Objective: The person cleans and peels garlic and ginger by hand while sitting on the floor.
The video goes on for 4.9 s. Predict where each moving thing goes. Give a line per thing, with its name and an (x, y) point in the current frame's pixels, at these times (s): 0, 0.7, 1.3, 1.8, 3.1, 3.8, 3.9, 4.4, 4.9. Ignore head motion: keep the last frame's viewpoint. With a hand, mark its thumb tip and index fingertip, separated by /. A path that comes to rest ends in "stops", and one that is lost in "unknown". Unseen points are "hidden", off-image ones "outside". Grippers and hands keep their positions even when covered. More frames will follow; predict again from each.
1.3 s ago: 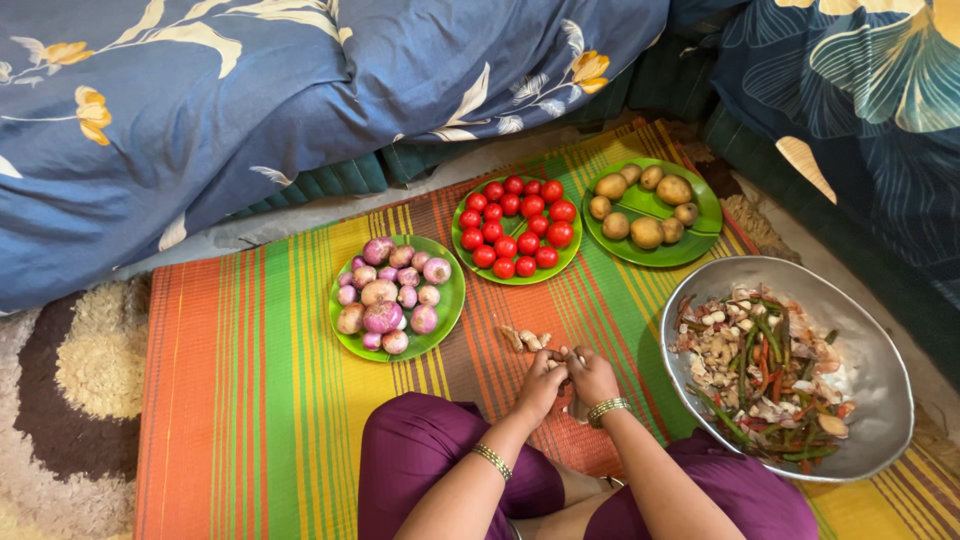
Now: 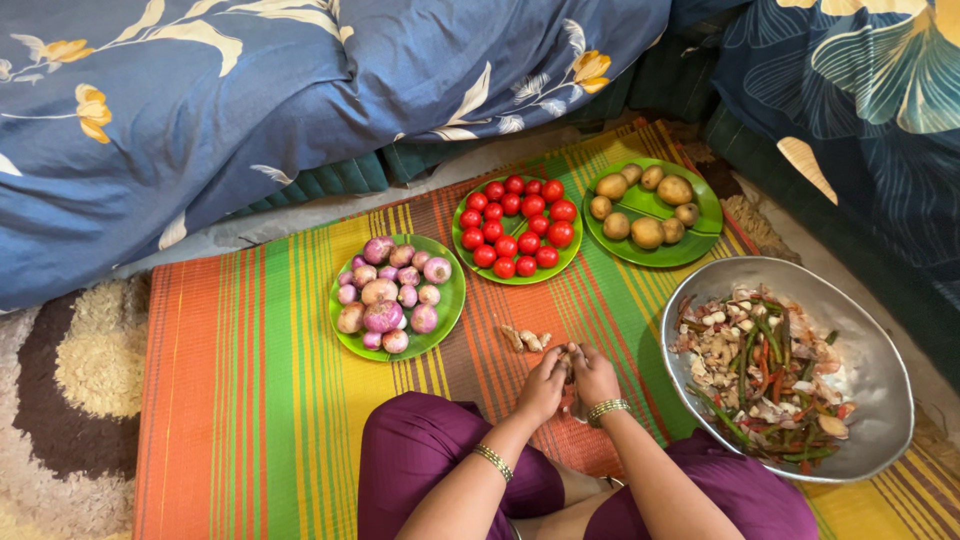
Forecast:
garlic clove: (566, 357) (548, 353) (551, 354) (557, 355) (540, 351) (564, 360) stops
left hand: (566, 360)/(570, 347) (560, 355)/(559, 352) (558, 357)/(559, 350) (558, 353)/(557, 361) (551, 348)/(544, 341) (574, 362)/(569, 349) (569, 367)/(569, 362) (560, 353)/(559, 344) (563, 358)/(565, 351)

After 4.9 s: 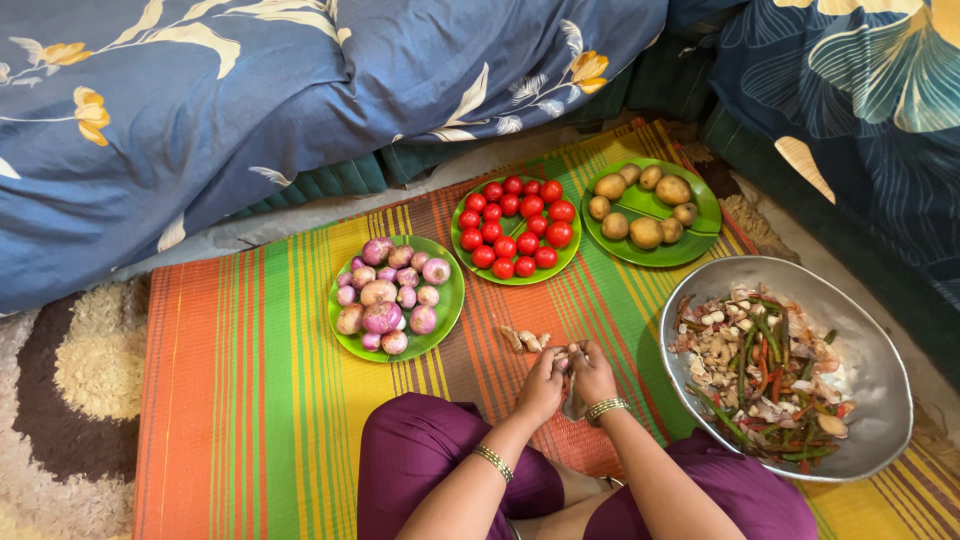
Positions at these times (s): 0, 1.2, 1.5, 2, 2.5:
garlic clove: (561, 357) (523, 350) (518, 350) hidden hidden
papery garlic peel: (571, 399) (570, 399) (588, 374) hidden hidden
left hand: (563, 359)/(565, 352) (532, 348)/(525, 341) (533, 353)/(528, 341) (547, 364)/(539, 351) (549, 367)/(545, 353)
right hand: (572, 348)/(573, 351) (567, 355)/(568, 355) (596, 329)/(595, 329) (730, 335)/(738, 330) (705, 351)/(724, 336)

